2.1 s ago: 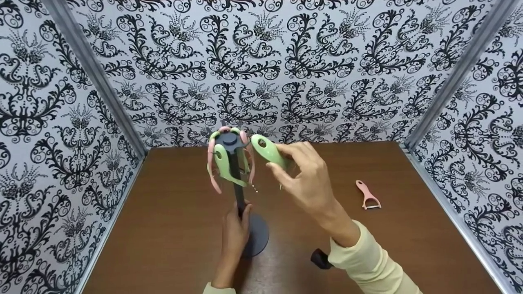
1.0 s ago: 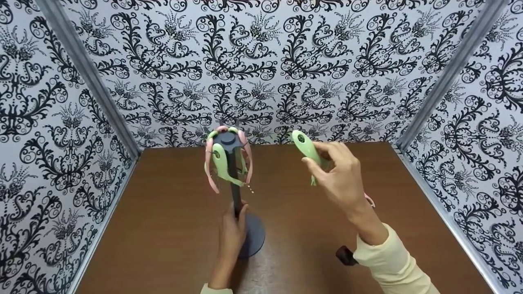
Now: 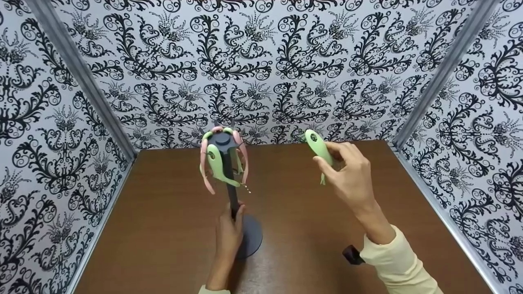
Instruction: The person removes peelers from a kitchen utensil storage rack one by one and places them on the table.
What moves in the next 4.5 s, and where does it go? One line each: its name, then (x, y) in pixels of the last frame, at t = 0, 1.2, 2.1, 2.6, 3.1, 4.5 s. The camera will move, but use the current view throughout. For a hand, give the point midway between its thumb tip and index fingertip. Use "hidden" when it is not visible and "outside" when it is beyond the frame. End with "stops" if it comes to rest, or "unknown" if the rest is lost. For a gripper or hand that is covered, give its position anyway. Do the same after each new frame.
green peeler: (321, 151) (349, 165) (365, 188) (370, 199) (372, 208) (377, 224)
right hand: (321, 154) (348, 167) (365, 189) (371, 200) (373, 208) (377, 225)

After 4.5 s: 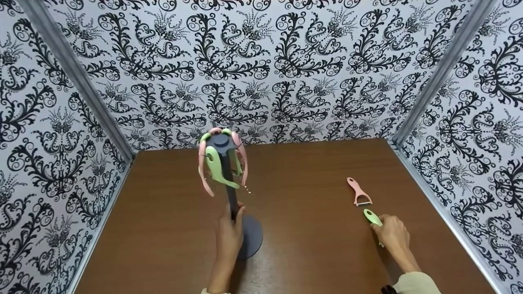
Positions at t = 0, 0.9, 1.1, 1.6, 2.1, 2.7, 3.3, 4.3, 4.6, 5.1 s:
right hand: (378, 224) (377, 224) (376, 225) (378, 219) (361, 197) (344, 183) (318, 172) (277, 160) (271, 158) (263, 157)

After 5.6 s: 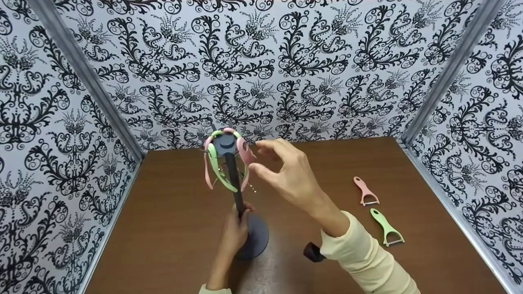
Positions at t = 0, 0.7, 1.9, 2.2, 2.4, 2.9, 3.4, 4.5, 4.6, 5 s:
pink peeler: (247, 158) (245, 159) (249, 162) (251, 161) (255, 161) (263, 161) (267, 160) (271, 155) (276, 153) (295, 148)
right hand: (255, 158) (243, 158) (246, 162) (248, 161) (251, 162) (258, 160) (261, 159) (267, 155) (271, 154) (291, 149)

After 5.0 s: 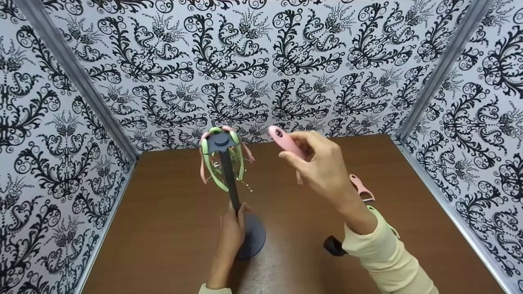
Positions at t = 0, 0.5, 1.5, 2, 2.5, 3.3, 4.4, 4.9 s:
pink peeler: (290, 147) (322, 144) (350, 149) (354, 153) (354, 156) (352, 162) (344, 172) (339, 176)
right hand: (286, 148) (317, 145) (345, 150) (350, 153) (351, 156) (348, 163) (342, 172) (337, 176)

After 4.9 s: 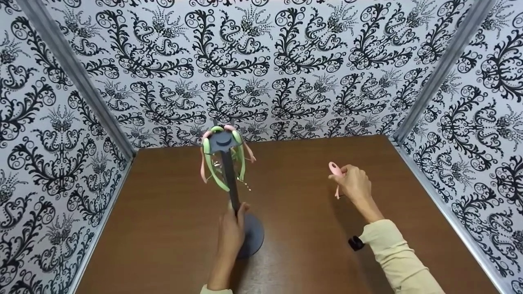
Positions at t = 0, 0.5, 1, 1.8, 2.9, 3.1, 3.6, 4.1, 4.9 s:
pink peeler: (338, 176) (334, 180) (332, 184) (330, 187) (333, 187) (333, 187) (333, 186) hidden hidden
right hand: (337, 176) (332, 180) (330, 186) (328, 189) (331, 189) (331, 189) (332, 188) (327, 168) (302, 158)

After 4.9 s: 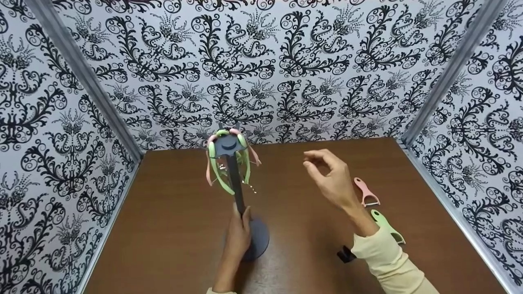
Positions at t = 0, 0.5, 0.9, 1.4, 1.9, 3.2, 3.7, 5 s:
green peeler: (247, 158) (247, 158) (247, 158) (247, 158) (247, 161) (247, 162) (258, 163) (286, 156)
right hand: (306, 161) (281, 160) (270, 156) (255, 157) (248, 161) (245, 160) (254, 163) (280, 154)

